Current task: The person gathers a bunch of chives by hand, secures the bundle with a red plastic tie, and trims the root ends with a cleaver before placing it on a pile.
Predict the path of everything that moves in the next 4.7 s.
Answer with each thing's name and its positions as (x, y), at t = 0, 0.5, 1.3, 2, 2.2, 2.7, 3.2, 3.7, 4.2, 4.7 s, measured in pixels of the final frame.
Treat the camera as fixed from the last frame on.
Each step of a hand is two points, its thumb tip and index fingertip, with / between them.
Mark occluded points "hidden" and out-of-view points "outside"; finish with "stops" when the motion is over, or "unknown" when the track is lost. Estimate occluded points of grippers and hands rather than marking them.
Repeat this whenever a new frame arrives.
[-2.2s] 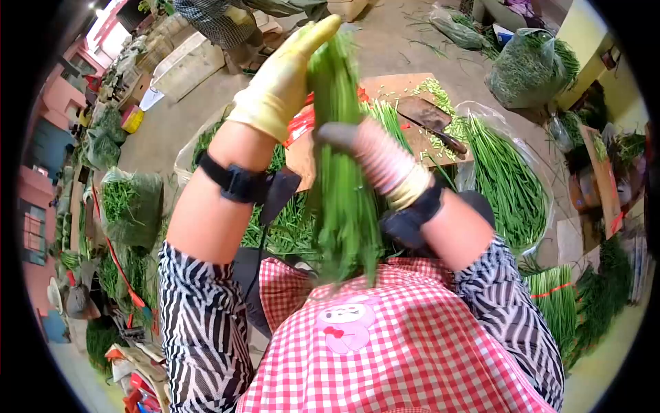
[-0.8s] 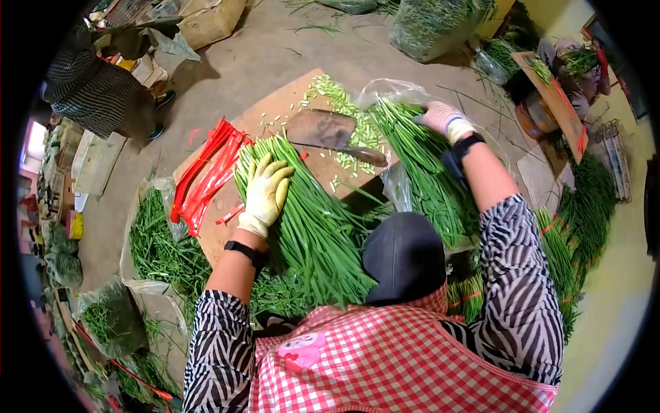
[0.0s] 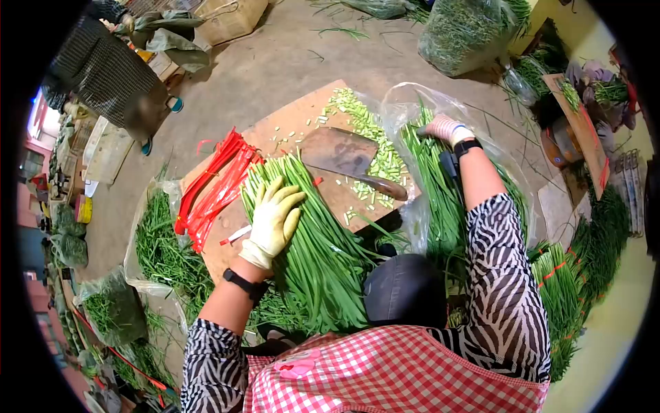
handful of green chives: (433, 170) (453, 182) (509, 189) (620, 147) (623, 298) (191, 381) (188, 369) (184, 355) (192, 348) (190, 349)
left hand: (298, 212)/(303, 195) (417, 173)/(425, 162) (441, 174)/(454, 161) (489, 131)/(476, 78) unknown
right hand: (419, 133)/(427, 128) (438, 136)/(436, 133) (518, 154)/(510, 154) unknown

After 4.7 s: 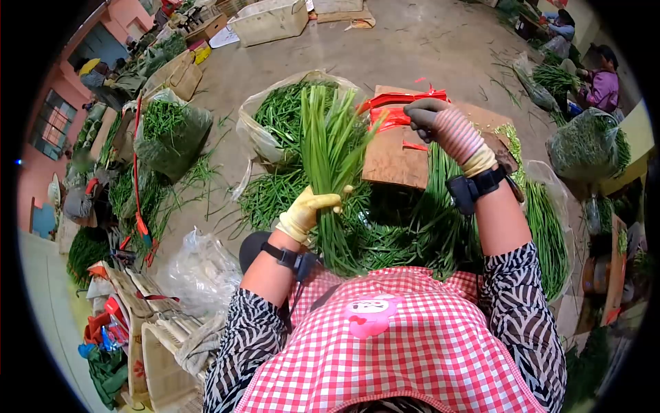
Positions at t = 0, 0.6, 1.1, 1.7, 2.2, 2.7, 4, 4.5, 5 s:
handful of green chives: (329, 181) (337, 180) (332, 179) (342, 180) (352, 181) (345, 184) stops
left hand: (339, 196)/(348, 184) (346, 200)/(355, 186) (341, 199)/(349, 191) (350, 206)/(359, 188) (359, 204)/(360, 191) (351, 203)/(356, 190) (359, 200)/(368, 182) stops
right hand: (412, 108)/(408, 111) (390, 135)/(389, 137) (411, 146)/(407, 132) (434, 134)/(426, 127) (384, 151)/(391, 139) (430, 104)/(433, 102) (365, 148)/(372, 143) (386, 140)/(388, 140) (476, 82)/(465, 79)

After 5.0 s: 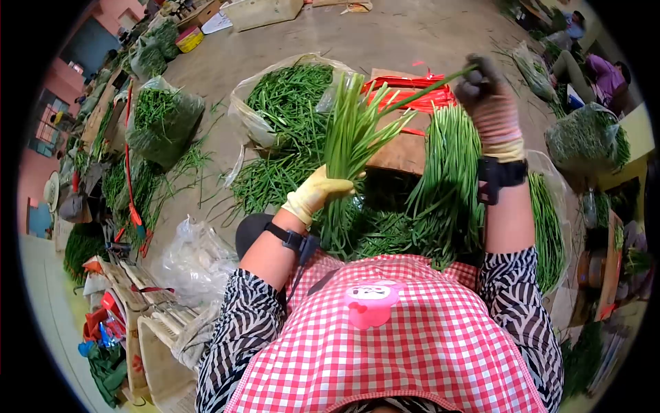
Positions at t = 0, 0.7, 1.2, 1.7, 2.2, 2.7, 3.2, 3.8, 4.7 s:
handful of green chives: (342, 163) (355, 165) (361, 165) (321, 144) (375, 143) (349, 158) (350, 162) (350, 165) (342, 155)
left hand: (353, 184)/(361, 166) (360, 191)/(366, 171) (362, 194)/(372, 176) (337, 151)/(335, 139) (366, 171)/(340, 130) (361, 185)/(370, 172) (360, 188)/(365, 183) (357, 194)/(365, 180) (357, 175)/(356, 163)
right hand: (479, 66)/(467, 63) (363, 145)/(356, 144) (393, 76)/(391, 70) (387, 172)/(389, 153) (363, 129)/(353, 126) (406, 92)/(414, 67) (396, 124)/(395, 116) (428, 70)/(426, 63) (378, 111)/(375, 114)

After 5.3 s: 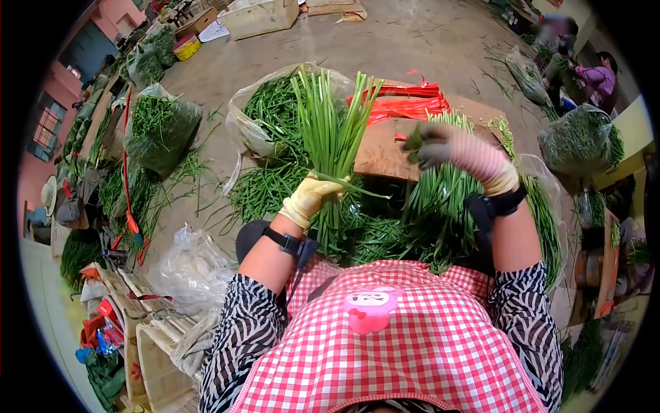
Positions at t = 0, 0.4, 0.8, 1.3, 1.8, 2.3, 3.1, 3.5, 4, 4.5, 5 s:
handful of green chives: (331, 163) (340, 166) (333, 164) (331, 164) (345, 153) (345, 163) (377, 160) (345, 193) (342, 178) (204, 119) (219, 115)
left hand: (342, 183)/(347, 185) (355, 185)/(356, 178) (349, 179)/(348, 167) (345, 173)/(343, 166) (345, 175)/(343, 152) (348, 181)/(349, 160) (353, 172)/(331, 134) (341, 142)/(342, 137) (342, 129)/(345, 122) (152, 76)/(154, 71) (134, 68)/(139, 69)
right hand: (421, 137)/(415, 131) (405, 93)/(407, 102) (481, 91)/(469, 100) (389, 235)/(403, 244) (353, 142)/(362, 140) (449, 77)/(433, 79) (364, 157)/(368, 136) (343, 191)/(349, 171) (353, 128)/(338, 117) (377, 243)/(381, 238) (377, 203)/(377, 202)

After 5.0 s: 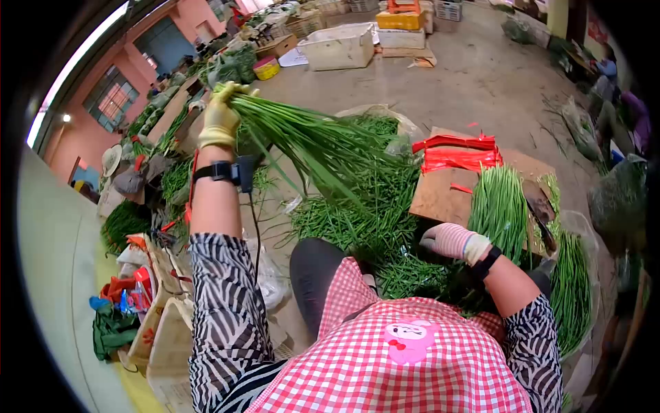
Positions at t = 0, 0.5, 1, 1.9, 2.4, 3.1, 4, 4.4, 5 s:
bunch of green chives: (499, 217) (499, 217) (499, 217) (499, 217) (499, 217) (510, 228) (499, 236) (493, 230) (493, 230)
handful of green chives: (299, 139) (357, 125) (387, 149) (481, 220) (506, 235) hidden hidden hidden hidden
left hand: (229, 81)/(233, 83) (297, 71)/(300, 73) (349, 84)/(347, 84) (503, 134)/(500, 120) (511, 184)/(513, 167) (524, 209)/(534, 187) (525, 214)/(538, 187) (470, 177)/(461, 176) (457, 184)/(454, 191)
right hand: (424, 241)/(425, 242) (381, 161)/(376, 155) (402, 149)/(401, 150) (469, 199)/(471, 187) (517, 195)/(521, 196) (525, 214)/(522, 214) (522, 198)/(522, 201) (523, 191)/(523, 197) (529, 192)/(531, 196)

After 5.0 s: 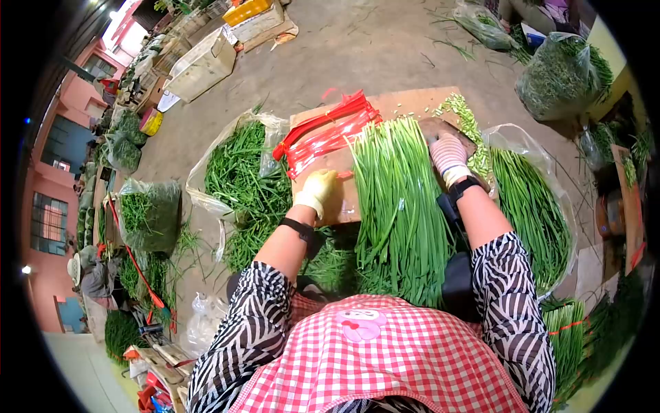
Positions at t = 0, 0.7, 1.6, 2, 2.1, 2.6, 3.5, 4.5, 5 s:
bunch of green chives: (399, 201) (403, 203) (398, 208) (401, 217) (399, 218) (403, 211) (401, 210) (391, 219) (385, 216)
left hand: (337, 170)/(339, 178) (374, 163)/(369, 172) (384, 153)/(387, 160) (391, 156)/(386, 165) (389, 153)/(387, 167) (408, 145)/(406, 159) (396, 153)/(393, 155) (406, 143)/(395, 157) (379, 151)/(375, 158)
right hand: (429, 136)/(435, 138) (430, 152)/(439, 150) (391, 157)/(393, 158) (392, 151)/(394, 153) (391, 154)/(392, 155) (406, 151)/(402, 150) (405, 150)/(410, 148) (397, 150)/(396, 155) (386, 148)/(392, 155)

